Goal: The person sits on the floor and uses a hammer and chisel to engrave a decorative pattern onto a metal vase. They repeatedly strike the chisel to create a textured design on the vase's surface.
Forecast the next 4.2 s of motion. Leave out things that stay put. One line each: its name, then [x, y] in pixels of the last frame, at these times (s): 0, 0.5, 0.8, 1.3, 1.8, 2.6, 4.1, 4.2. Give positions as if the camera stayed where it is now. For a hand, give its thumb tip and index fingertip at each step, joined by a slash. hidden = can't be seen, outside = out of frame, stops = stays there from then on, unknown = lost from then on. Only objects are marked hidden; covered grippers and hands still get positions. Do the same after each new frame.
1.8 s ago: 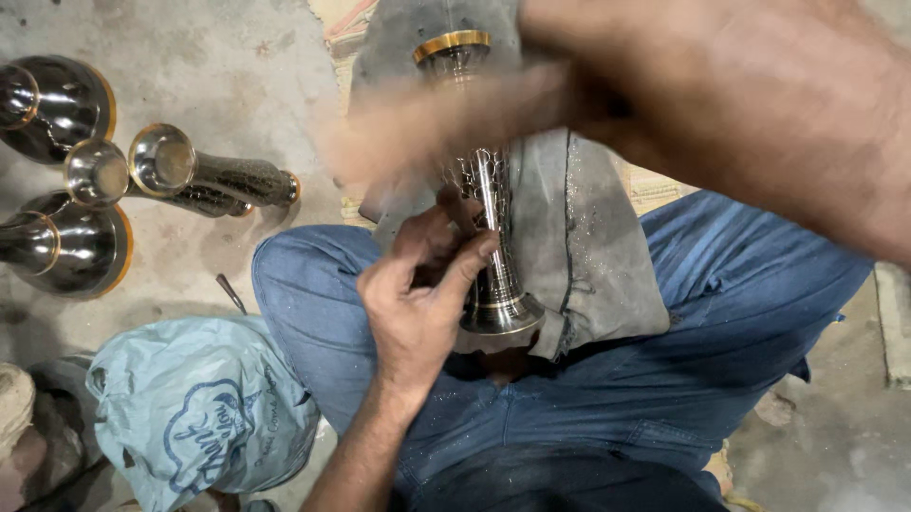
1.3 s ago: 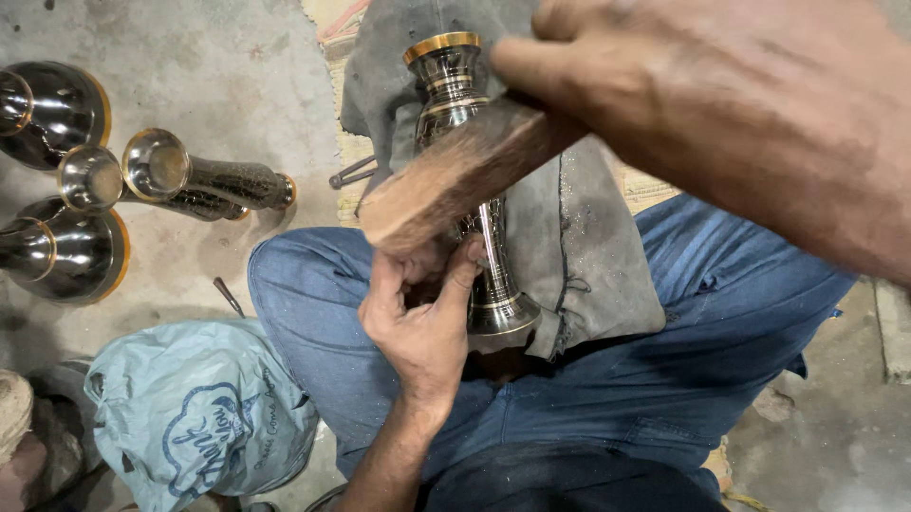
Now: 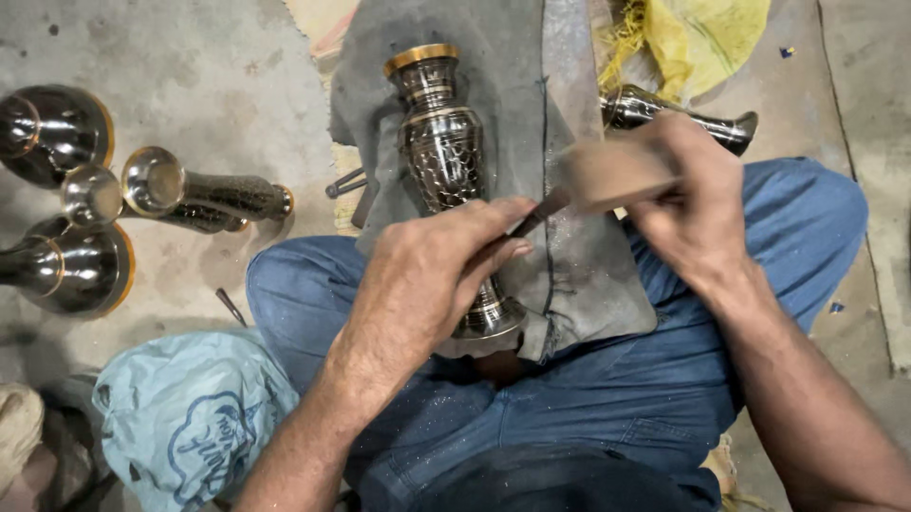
wooden striking stick: [626, 171] [526, 364] [510, 366] [472, 113] [555, 64] [670, 208] [557, 157] [535, 141]
metal chisel: [524, 228] [371, 222] [431, 225] [435, 226] [466, 198] [538, 234] [435, 234] [425, 231]
left hand: [524, 250]/[525, 204] [405, 232]/[385, 205] [453, 233]/[418, 195] [464, 235]/[425, 211] [484, 228]/[456, 183] [522, 264]/[547, 217] [459, 242]/[422, 216] [454, 241]/[418, 219]
right hand: [621, 177]/[628, 153] [538, 344]/[500, 322] [535, 342]/[489, 319] [519, 86]/[517, 14] [592, 127]/[598, 21] [637, 151]/[670, 154] [595, 143]/[588, 104] [581, 134]/[580, 89]

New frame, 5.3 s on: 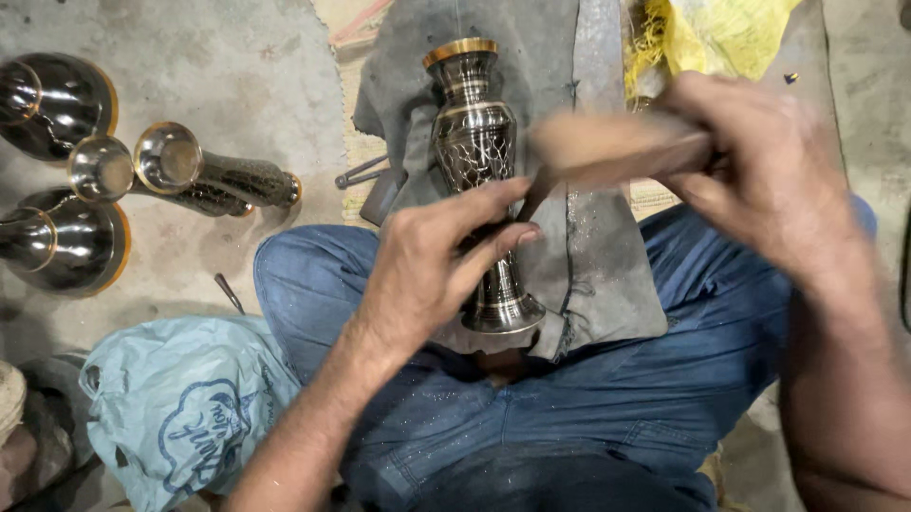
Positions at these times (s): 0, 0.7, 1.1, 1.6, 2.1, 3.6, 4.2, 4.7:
wooden striking stick: [633, 146] [750, 238] [735, 303] [700, 170] [479, 204] [658, 186] [676, 250] [550, 339]
metal chisel: [527, 206] [572, 260] [561, 307] [454, 233] hidden [558, 221] [423, 209] [353, 263]
left hand: [531, 239]/[520, 193] [546, 286]/[575, 250] [503, 293]/[567, 283] [476, 241]/[454, 210] [475, 263]/[444, 249] [556, 252]/[558, 202] [441, 229]/[430, 192] [363, 260]/[347, 246]
right hand: [667, 167]/[677, 117] [665, 171]/[701, 174] [676, 179]/[724, 202] [665, 171]/[691, 124] [569, 120]/[562, 100] [641, 172]/[653, 152] [618, 213]/[652, 191] [573, 330]/[553, 290]

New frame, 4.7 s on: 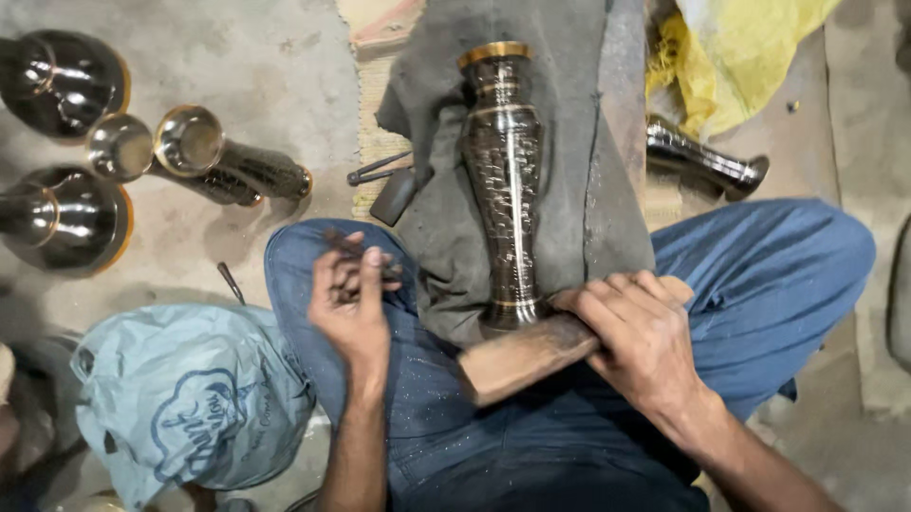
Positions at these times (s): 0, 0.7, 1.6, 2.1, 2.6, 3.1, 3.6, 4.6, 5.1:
wooden striking stick: [558, 344] [561, 345] [686, 334] [671, 385] stops
metal chisel: [363, 259] [371, 255] [436, 285] outside outside [154, 19] [118, 7] hidden hidden
engraved black metal vase: [505, 185] [505, 185] [501, 183] [256, 13] outside [246, 75] stops
smooth black metal vase: [700, 156] [700, 156] [700, 156] [700, 156] [687, 157] [688, 164] [750, 20] [504, 132] [516, 142]
left hand: [374, 256]/[358, 242] [383, 255]/[367, 241] [527, 341]/[532, 283] outside outside [187, 20]/[218, 23] outside [520, 286]/[504, 212] [498, 291]/[532, 258]
right hand: [581, 336]/[564, 296] [583, 346]/[568, 304] [632, 355]/[655, 321] [710, 296]/[712, 261] [622, 185]/[609, 87] [614, 153]/[608, 89] [727, 27]/outside [536, 112]/[544, 40] [552, 237]/[553, 197]

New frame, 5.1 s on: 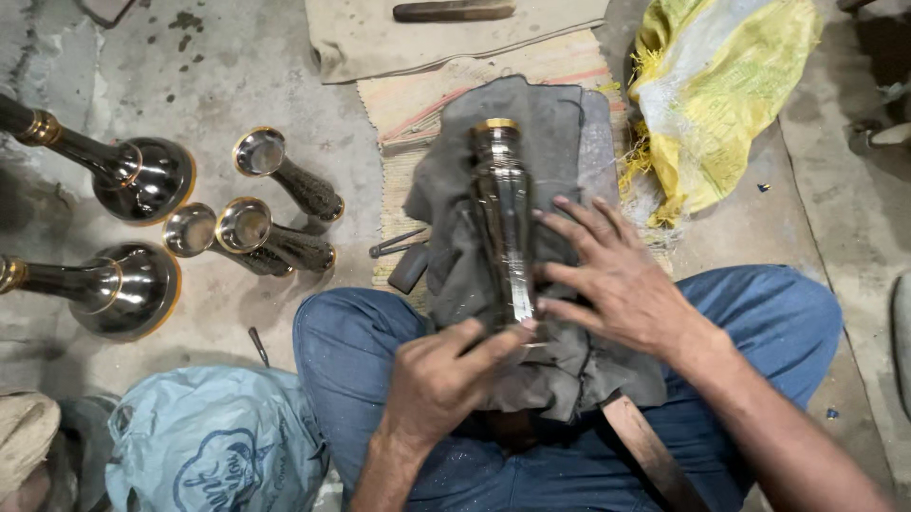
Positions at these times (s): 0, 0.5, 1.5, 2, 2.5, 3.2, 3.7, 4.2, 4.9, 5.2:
wooden striking stick: [652, 455] [652, 455] [652, 455] [652, 455] [652, 455] [652, 455] [797, 354] [756, 149] [693, 163] [719, 101]
metal chisel: hidden hidden hidden [448, 348] [444, 307] [470, 208] [555, 172] [586, 184] [560, 183] [519, 171]
smooth black metal vase: [508, 235] [524, 264] [523, 258] [520, 267] [519, 270] [529, 275] stops
left hand: [498, 357]/[524, 328] [512, 394]/[554, 361] [538, 395]/[545, 336] [442, 363]/[439, 335] [462, 319]/[444, 281] [492, 226]/[482, 192] [554, 201]/[555, 147] [571, 213]/[593, 161] [564, 206]/[571, 160] [527, 198]/[507, 153]
right hand: [546, 310]/[545, 276] [580, 279]/[598, 226] [545, 159]/[547, 131] [524, 167]/[531, 145] [487, 189]/[526, 124] [623, 352]/[644, 325] [739, 362]/[789, 332] [678, 198]/[711, 159] [672, 205]/[694, 175] [651, 130]/[673, 86]

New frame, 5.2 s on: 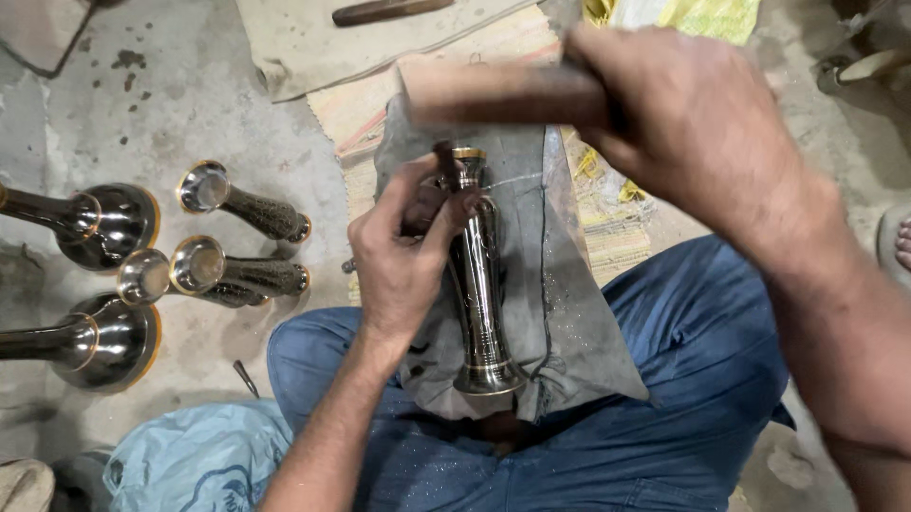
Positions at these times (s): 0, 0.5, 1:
wooden striking stick: [541, 97] [563, 114] [642, 133]
metal chisel: [451, 171] [433, 200] [504, 176]
left hand: [465, 197]/[437, 153] [457, 205]/[426, 186] [506, 209]/[502, 154]
right hand: [573, 110]/[585, 61] [561, 91]/[559, 73] [594, 165]/[621, 140]

